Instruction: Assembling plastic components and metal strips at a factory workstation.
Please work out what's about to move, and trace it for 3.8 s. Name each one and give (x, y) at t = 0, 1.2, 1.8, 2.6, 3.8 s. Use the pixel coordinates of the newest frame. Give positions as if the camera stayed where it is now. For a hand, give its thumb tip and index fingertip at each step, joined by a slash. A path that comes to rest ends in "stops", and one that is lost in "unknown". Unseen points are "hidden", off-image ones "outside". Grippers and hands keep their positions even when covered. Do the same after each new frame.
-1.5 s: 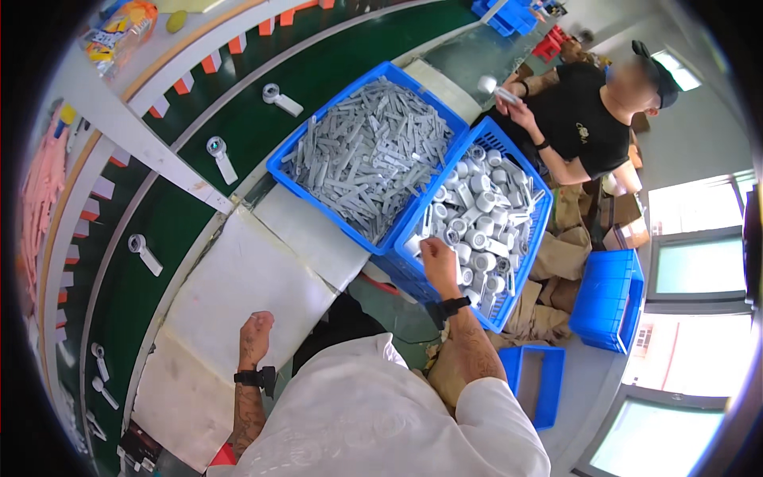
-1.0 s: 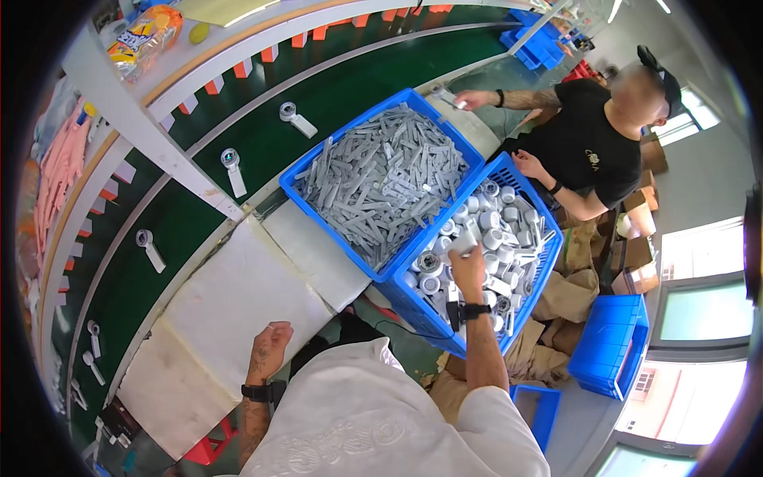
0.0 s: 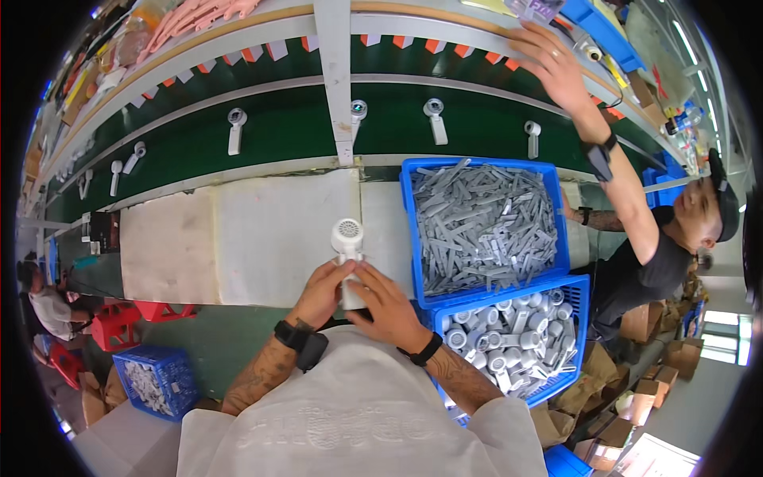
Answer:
white handheld fan body: (348, 254) (310, 263) (320, 266) (394, 283) (371, 253)
left hand: (345, 260)/(359, 260) (318, 270)/(322, 252) (341, 277)/(339, 255) (382, 296)/(385, 275) (373, 276)/(373, 255)
right hand: (358, 306)/(357, 282) (357, 278)/(352, 261) (358, 289)/(347, 268) (418, 291)/(417, 278) (395, 292)/(395, 275)

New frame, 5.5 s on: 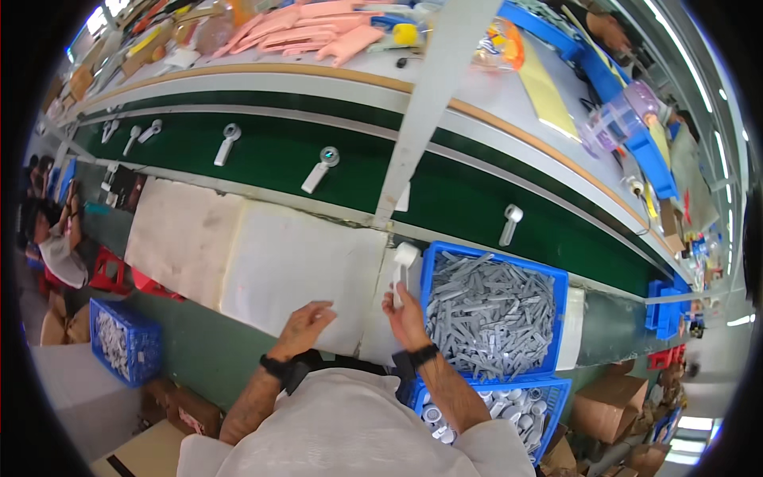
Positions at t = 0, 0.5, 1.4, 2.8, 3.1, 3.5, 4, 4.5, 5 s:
white handheld fan body: (403, 266) (349, 155) stops
left hand: (332, 317)/(330, 305) (311, 329)/(310, 325) (196, 305)/(201, 306) (193, 303)/(195, 304) (222, 293)/(225, 291) (254, 317)/(256, 312) (92, 91)/(87, 92) (110, 70)/(100, 72) (82, 80)/(101, 66)
right hand: (400, 286)/(391, 287) (455, 232)/(457, 230) (168, 50)/(166, 45) (203, 244)/(202, 231) (251, 322)/(250, 319) (292, 348)/(297, 347) (297, 360)/(301, 360) (255, 323)/(259, 324) (160, 205)/(163, 199)

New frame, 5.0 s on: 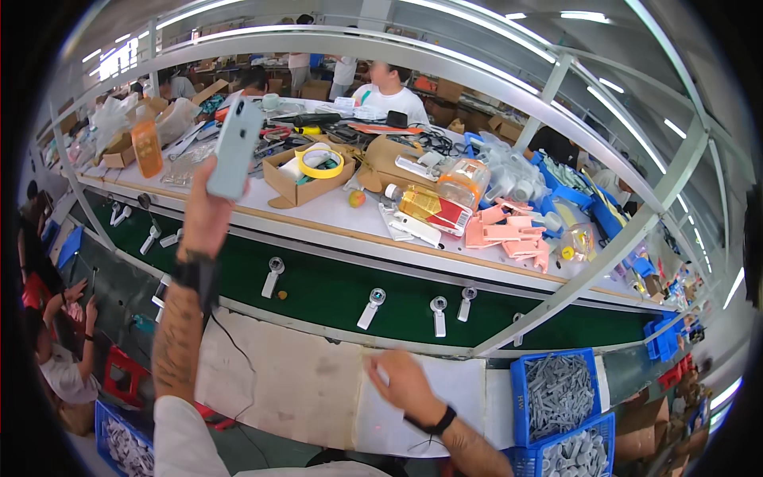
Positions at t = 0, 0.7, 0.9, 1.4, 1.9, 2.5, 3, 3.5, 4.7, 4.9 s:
light blue smartphone: (235, 148) (309, 302) (423, 337) (623, 273) (610, 268) (595, 263) (595, 263) hidden hidden hidden
small yellow-green fruit: (356, 198) (368, 220) (450, 348) (520, 412) (617, 307) (602, 277) hidden hidden hidden hidden
white handheld fan body: hidden hidden hidden hidden hidden hidden hidden hidden (461, 452) outside
grey cover strip: hidden hidden hidden hidden hidden hidden hidden hidden (577, 411) (564, 425)
left hand: (214, 160)/(239, 154) (295, 335)/(311, 284) (417, 369)/(418, 318) (623, 297)/(605, 279) (596, 267)/(584, 251) (587, 361)/(583, 357) (492, 436)/(489, 437) (537, 444)/(533, 440) (462, 454)/(459, 445) outside
right hand: (374, 367)/(374, 360) (369, 234)/(378, 220) (448, 351)/(452, 341) (518, 418)/(518, 406) (613, 312)/(619, 305) (601, 283)/(608, 271) (581, 413)/(576, 416) (564, 450)/(574, 447) (583, 411)/(581, 405) (564, 429)/(563, 424)

